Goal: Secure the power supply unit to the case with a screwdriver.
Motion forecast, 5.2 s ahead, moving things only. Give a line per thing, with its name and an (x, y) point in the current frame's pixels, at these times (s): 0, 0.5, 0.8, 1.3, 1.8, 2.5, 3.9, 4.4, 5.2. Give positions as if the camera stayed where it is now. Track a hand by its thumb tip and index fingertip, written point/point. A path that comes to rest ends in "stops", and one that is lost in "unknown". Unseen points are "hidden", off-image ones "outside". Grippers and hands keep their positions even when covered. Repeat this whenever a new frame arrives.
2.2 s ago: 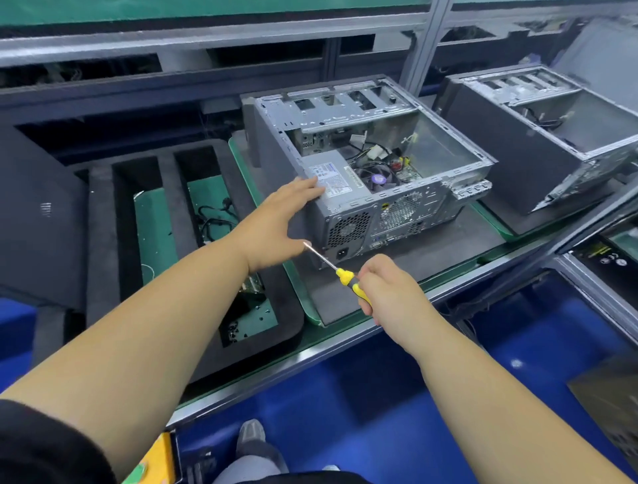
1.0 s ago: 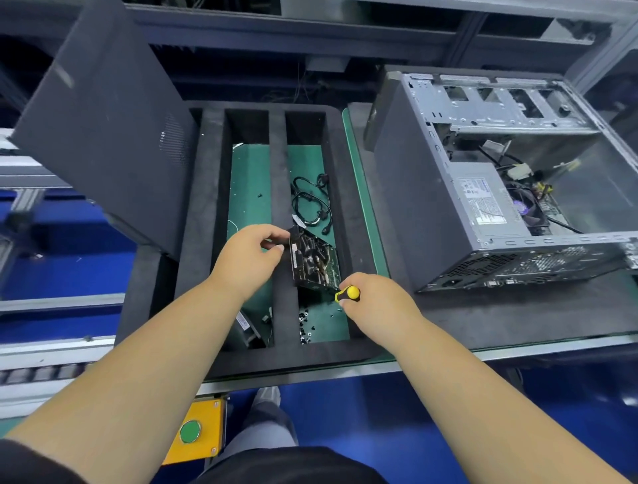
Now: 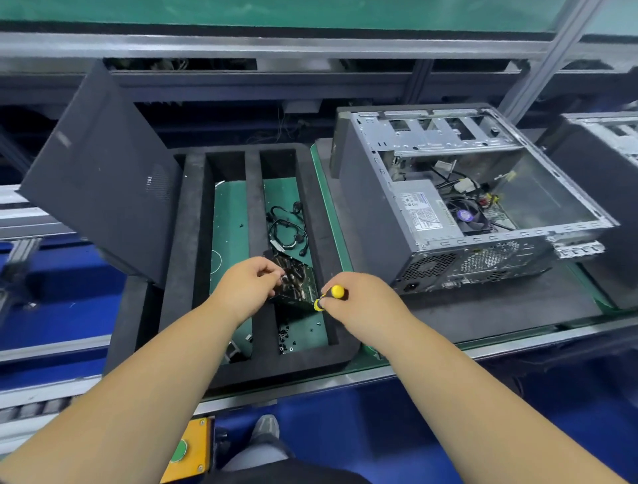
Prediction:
yellow and black screwdriver: (326, 299) (299, 310) (306, 305) (341, 290) (405, 307) (515, 354) (424, 345) (418, 339) (410, 337)
small silver screw: hidden hidden hidden hidden (360, 304) (444, 337) (403, 299) (398, 293) (394, 290)
left hand: (274, 271)/(284, 273) (244, 276)/(256, 274) (246, 276)/(258, 274) (284, 286)/(296, 286) (350, 299)/(352, 302) (425, 327)/(429, 328) (395, 298)/(402, 302) (391, 294)/(398, 298) (393, 299)/(403, 302)
right hand: (325, 296)/(323, 297) (299, 311)/(294, 299) (306, 306)/(301, 295) (350, 284)/(346, 283) (419, 303)/(412, 296) (540, 350)/(537, 348) (426, 357)/(428, 357) (422, 350)/(421, 353) (421, 341)/(398, 359)

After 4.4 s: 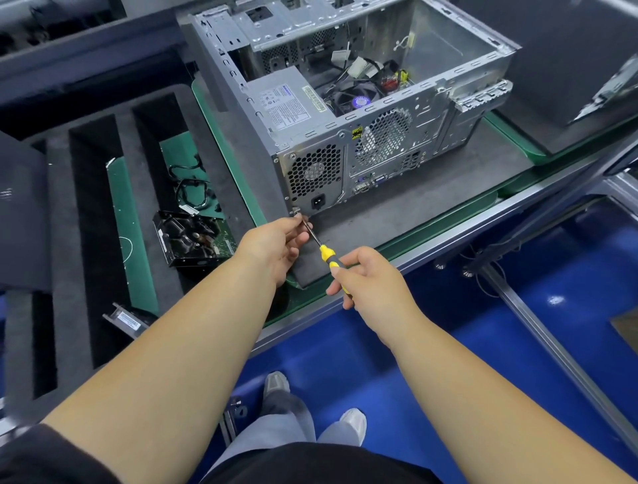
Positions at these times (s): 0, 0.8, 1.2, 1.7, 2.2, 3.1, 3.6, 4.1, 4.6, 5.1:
left hand: (299, 217)/(306, 220) (303, 222)/(313, 222) (309, 218)/(310, 223) (312, 221)/(312, 229) (313, 225)/(312, 231) stops
right hand: (335, 265)/(336, 267) (339, 256)/(317, 282) (333, 255)/(320, 282) (324, 263)/(324, 280) (328, 257)/(331, 276) (337, 254)/(318, 281) (333, 249)/(326, 270) (328, 252)/(335, 272) (324, 243)/(329, 271) (322, 245)/(309, 275)

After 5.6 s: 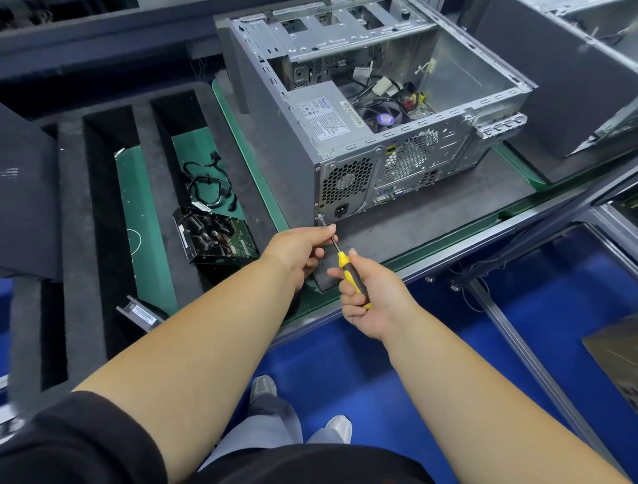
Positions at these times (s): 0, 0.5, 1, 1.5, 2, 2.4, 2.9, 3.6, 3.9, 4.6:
yellow and black screwdriver: (344, 260) (346, 259) (344, 258) (345, 252) (350, 257) (345, 259) (340, 260) (343, 256) (345, 255) (261, 233)
left hand: (335, 229)/(332, 235) (332, 229)/(332, 229) (336, 226)/(331, 234) (332, 226)/(332, 230) (335, 227)/(334, 233) (330, 227)/(332, 230) (334, 224)/(330, 232) (333, 224)/(330, 231) (333, 224)/(331, 232) (207, 222)/(213, 230)
right hand: (345, 253)/(329, 274) (350, 254)/(336, 274) (346, 255)/(334, 274) (348, 249)/(349, 276) (346, 259)/(360, 271) (350, 255)/(333, 274) (344, 256)/(334, 278) (340, 252)/(343, 280) (340, 251)/(339, 277) (275, 233)/(279, 226)

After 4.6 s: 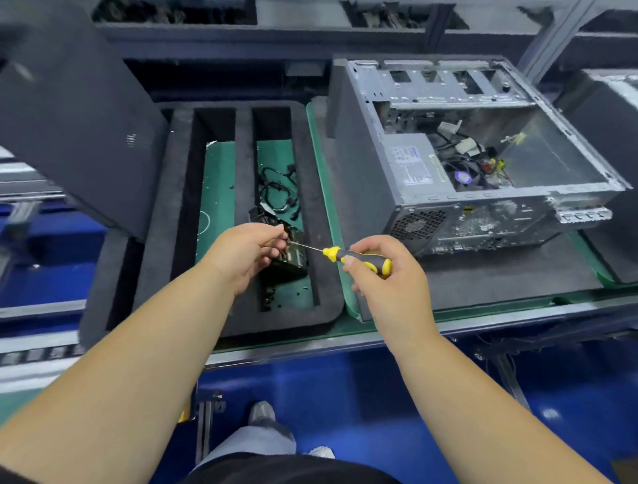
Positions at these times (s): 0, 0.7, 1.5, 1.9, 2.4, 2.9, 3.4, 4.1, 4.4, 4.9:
yellow and black screwdriver: (334, 254) (312, 258) (286, 218) (251, 194) (221, 175) (233, 181) (340, 150) (528, 177) (539, 190) (567, 236)
open computer case with power supply: (464, 162) (464, 162) (464, 162) (464, 162) (464, 162) (464, 162) (464, 162) (470, 155) (480, 166) (503, 207)
small silver screw: hidden hidden hidden (232, 217) (202, 200) (190, 180) (282, 106) (498, 126) (508, 139) (539, 178)
left hand: (282, 228)/(285, 237) (233, 222)/(241, 214) (241, 225)/(251, 228) (239, 218)/(246, 221) (214, 206)/(221, 204) (197, 184)/(199, 177) (282, 127)/(275, 97) (434, 218)/(416, 171) (428, 239)/(421, 181) (434, 291)/(439, 227)
right hand: (347, 258)/(352, 252) (298, 255)/(311, 256) (294, 203)/(300, 210) (262, 174)/(266, 181) (233, 153)/(235, 159) (246, 179)/(241, 183) (357, 163)/(350, 171) (537, 185)/(530, 196) (547, 196)/(546, 211) (582, 248)/(570, 263)

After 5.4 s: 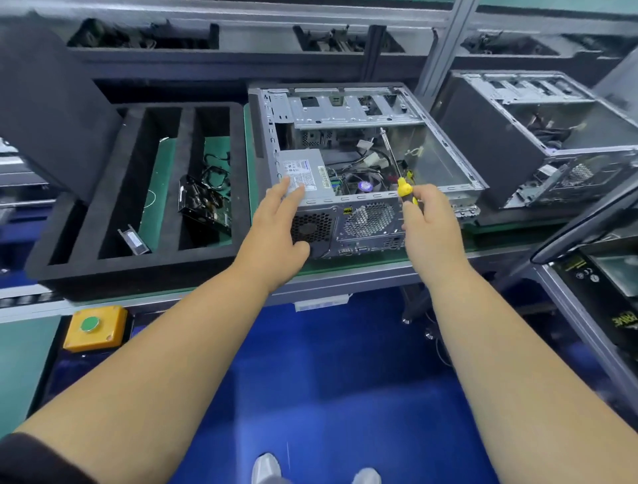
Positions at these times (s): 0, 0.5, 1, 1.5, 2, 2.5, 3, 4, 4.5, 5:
yellow and black screwdriver: (404, 188) (371, 281) (343, 301) (338, 301) (336, 295) stops
small silver screw: (383, 132) (357, 237) (329, 261) stops
left hand: (297, 240)/(299, 183) (312, 275)/(318, 271) (326, 266)/(332, 265) (325, 263)/(334, 263) (326, 261)/(334, 263) (327, 266)/(333, 267) (328, 265)/(334, 267) (332, 263)/(332, 268) (330, 265)/(332, 267) (326, 267)/(332, 266)
right hand: (410, 201)/(399, 199) (372, 289)/(367, 294) (345, 308)/(340, 312) (341, 308)/(335, 314) (331, 299)/(333, 305) (342, 291)/(327, 306) (344, 294)/(326, 310) (340, 292)/(335, 306) (334, 295)/(334, 306) (339, 294)/(327, 307)

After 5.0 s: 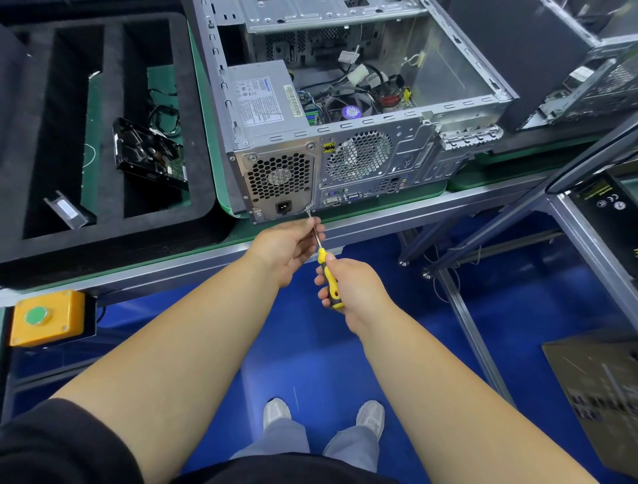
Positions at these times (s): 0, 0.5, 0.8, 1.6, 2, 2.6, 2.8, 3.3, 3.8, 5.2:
yellow and black screwdriver: (323, 256) (325, 254) (326, 256) (325, 256) (323, 253) (325, 252) (321, 255) (325, 255) (351, 238) (442, 92)
open computer case with power supply: (350, 103) (350, 103) (350, 103) (350, 103) (350, 103) (350, 103) (350, 103) (350, 103) (350, 103) (351, 77)
left hand: (310, 222)/(317, 221) (315, 219)/(316, 222) (316, 218)/(319, 225) (322, 216)/(318, 224) (309, 218)/(317, 217) (314, 216)/(315, 217) (314, 216)/(314, 219) (316, 214)/(315, 219) (332, 201)/(338, 208) (366, 109)/(296, 72)
right hand: (328, 254)/(315, 271) (321, 252)/(325, 274) (332, 250)/(315, 272) (329, 245)/(310, 269) (320, 249)/(318, 270) (318, 247)/(323, 269) (321, 246)/(315, 270) (327, 244)/(313, 270) (342, 222)/(348, 260) (413, 107)/(441, 105)

